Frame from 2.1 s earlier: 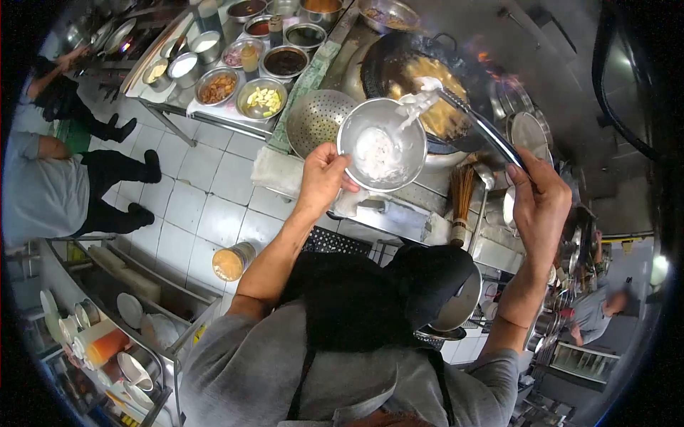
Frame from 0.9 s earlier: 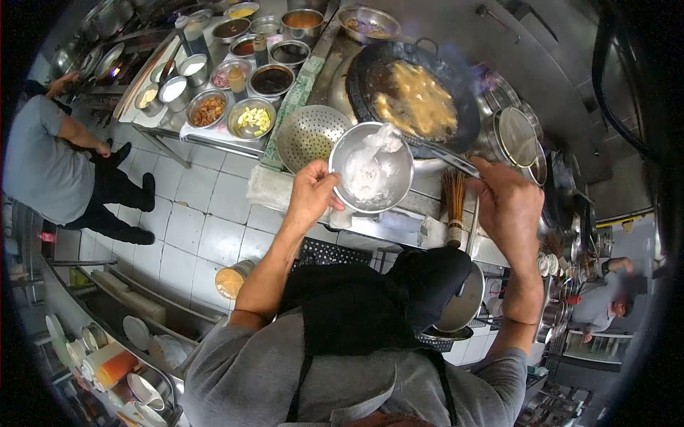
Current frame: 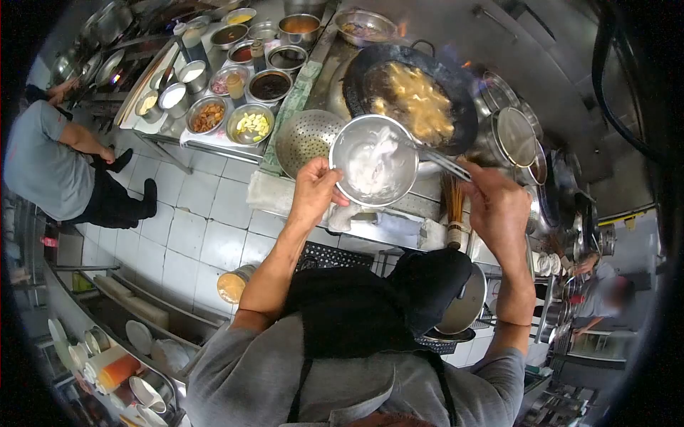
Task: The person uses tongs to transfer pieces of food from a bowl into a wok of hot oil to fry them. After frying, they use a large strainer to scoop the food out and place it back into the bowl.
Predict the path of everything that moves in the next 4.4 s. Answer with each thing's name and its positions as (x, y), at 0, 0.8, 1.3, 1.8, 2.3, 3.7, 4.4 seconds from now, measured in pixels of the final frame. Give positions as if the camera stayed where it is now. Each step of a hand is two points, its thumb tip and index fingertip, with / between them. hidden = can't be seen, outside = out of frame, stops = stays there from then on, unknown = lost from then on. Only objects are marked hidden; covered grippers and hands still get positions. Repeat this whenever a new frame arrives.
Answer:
steel batter bowl: (373, 160) (343, 176) (366, 166) (377, 174) (354, 179) (353, 168) (384, 171)
metal tongs: (444, 163) (416, 84) (422, 178) (412, 187) (429, 111) (474, 128) (424, 189)
left hand: (340, 171)/(337, 175) (310, 193)/(309, 197) (334, 185)/(330, 191) (345, 191)/(340, 198) (325, 196)/(322, 201) (323, 185)/(320, 191) (352, 184)/(346, 190)
right hand: (473, 183)/(474, 168) (433, 99)/(441, 95) (458, 195)/(460, 178) (446, 206)/(445, 194) (450, 129)/(456, 125) (491, 140)/(496, 134) (452, 211)/(457, 195)

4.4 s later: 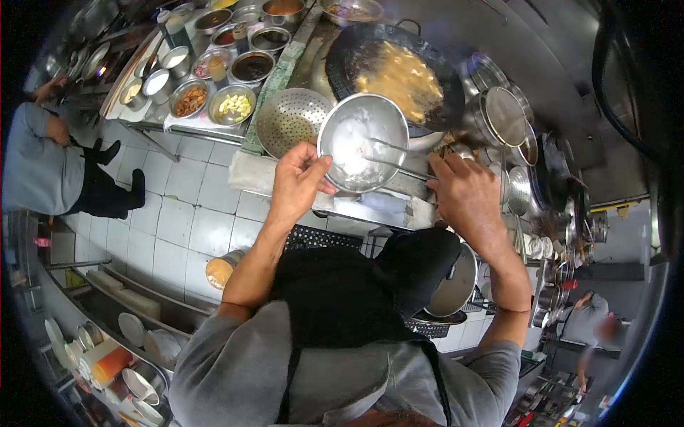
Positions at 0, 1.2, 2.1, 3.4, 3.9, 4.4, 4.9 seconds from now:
steel batter bowl: (362, 143) (334, 144) (345, 154) (345, 149) (335, 142) (347, 132) (318, 141)
metal tongs: (404, 161) (468, 112) (427, 175) (370, 177) (421, 98) (374, 168) (434, 95)
left hand: (329, 157)/(323, 163) (304, 162)/(299, 170) (313, 171)/(311, 174) (313, 169)/(308, 175) (308, 164)/(306, 167) (317, 157)/(308, 165) (290, 164)/(286, 170)
right hand: (435, 184)/(440, 166) (490, 144)/(496, 134) (430, 202)/(441, 189) (394, 197)/(398, 185) (439, 119)/(446, 112) (408, 184)/(412, 171) (448, 123)/(454, 113)

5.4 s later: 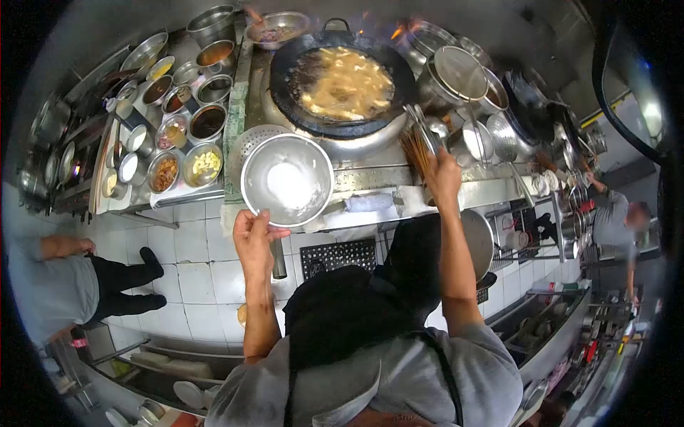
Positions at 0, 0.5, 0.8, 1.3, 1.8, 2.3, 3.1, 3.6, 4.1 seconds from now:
steel batter bowl: (286, 180) (259, 186) (225, 208) (212, 251) (241, 254) (247, 252) (239, 267) (230, 272) (233, 267)
metal tongs: (423, 130) (408, 182) stops
long-handled mesh strainer: (461, 73) (461, 73) (460, 71) (384, 36) (357, 76) (366, 65) (292, 109) (284, 78) (378, 71)
batch of battered food strips: (346, 83) (346, 83) (346, 83) (346, 83) (331, 84) (338, 65) (265, 130) (267, 166) (267, 166)
left hand: (263, 210)/(261, 217) (235, 217)/(235, 224) (206, 240)/(206, 248) (206, 288)/(208, 295) (236, 294)/(238, 300) (241, 293)/(242, 298) (233, 308)/(237, 313) (227, 309)/(231, 315) (229, 302)/(233, 309)
right hand: (430, 155)/(436, 154) (455, 158)/(460, 158) (473, 126)/(468, 133) (434, 103)/(431, 101) (409, 127)/(401, 130) (412, 145)/(402, 142) (364, 216)/(355, 211) (383, 195)/(378, 186) (428, 140)/(422, 132)

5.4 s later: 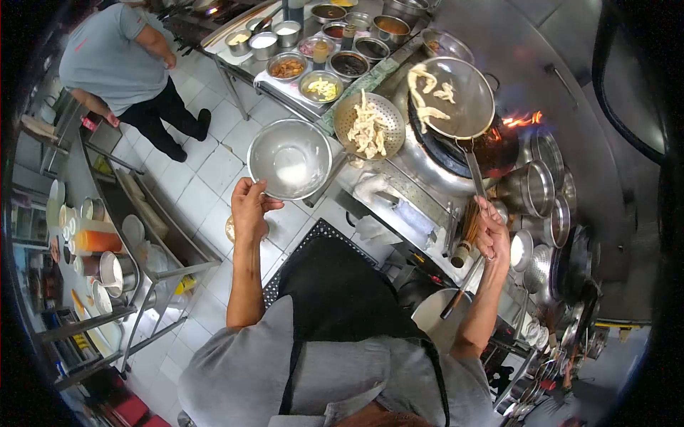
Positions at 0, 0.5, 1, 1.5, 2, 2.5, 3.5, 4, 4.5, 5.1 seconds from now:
steel batter bowl: (290, 159) (289, 162) (300, 161) (315, 160) (364, 206) (397, 236) (412, 247) (417, 252) (418, 256) (422, 237)
long-handled mesh strainer: (453, 98) (405, 84) (520, 116) (547, 192) stops
left hand: (262, 180)/(259, 186) (261, 183)/(257, 190) (270, 181)/(262, 188) (281, 175)/(276, 182) (333, 212)/(329, 215) (360, 214)/(356, 213) (375, 143)/(381, 135) (384, 121)/(382, 119) (320, 149)/(310, 154) (338, 191)/(334, 191)
right hand: (485, 211)/(478, 198) (441, 214)/(441, 199) (489, 230)/(489, 218) (525, 254)/(519, 237) (401, 255)/(394, 252) (412, 263)/(412, 265) (421, 274)/(420, 279) (423, 278)/(424, 283) (422, 281)/(421, 286) (431, 266)/(430, 269)

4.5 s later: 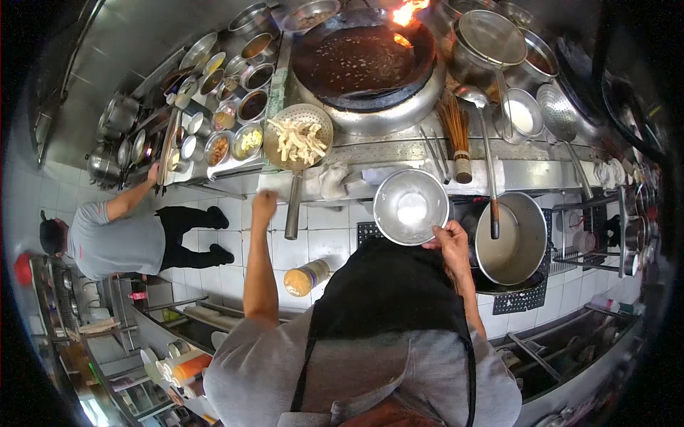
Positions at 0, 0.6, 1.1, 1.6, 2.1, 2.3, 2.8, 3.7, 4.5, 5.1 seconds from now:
steel batter bowl: (411, 207) (396, 190) (402, 192) (388, 178) (368, 183) (357, 185) (321, 193) (395, 236) (451, 388) outside
perforated steel skimmer: (298, 137) (281, 139) (274, 151) (285, 144) (298, 142) stops
batch of battered food strips: (298, 140) (283, 142) (277, 153) (289, 148) (301, 144) stops
left hand: (277, 189)/(276, 198) (298, 214)/(297, 216) (290, 220)/(290, 221) (295, 212)/(293, 216) (299, 210)/(301, 213) (274, 206)/(272, 203) (292, 206)/(295, 205) (359, 240)/(359, 237) (440, 362)/(440, 359) (460, 386)/(462, 381)
right hand: (435, 226)/(437, 231) (426, 208)/(428, 212) (431, 210)/(430, 214) (419, 198)/(421, 200) (398, 199)/(402, 204) (386, 200)/(392, 204) (361, 202)/(362, 206) (411, 274)/(409, 274) (439, 416)/(440, 416) outside

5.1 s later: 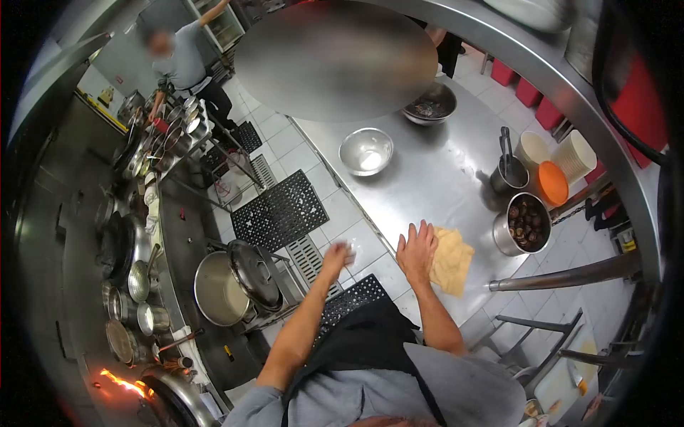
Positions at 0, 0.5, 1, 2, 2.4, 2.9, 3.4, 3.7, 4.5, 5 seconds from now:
left hand: (345, 250)/(345, 248) (299, 400)/(303, 401) (321, 414)/(325, 413) (320, 408)/(324, 410) (299, 406)/(304, 406) (296, 407)/(303, 406) (298, 413)/(306, 411) (304, 420)/(313, 416) outside outside
right hand: (403, 238)/(413, 226) (403, 239)/(413, 224) (411, 230)/(417, 221) (391, 273)/(420, 257) (404, 256)/(432, 238) (406, 254)/(432, 237) (406, 254)/(431, 237) (405, 255)/(431, 237) (405, 256)/(431, 238) (360, 271)/(378, 254)

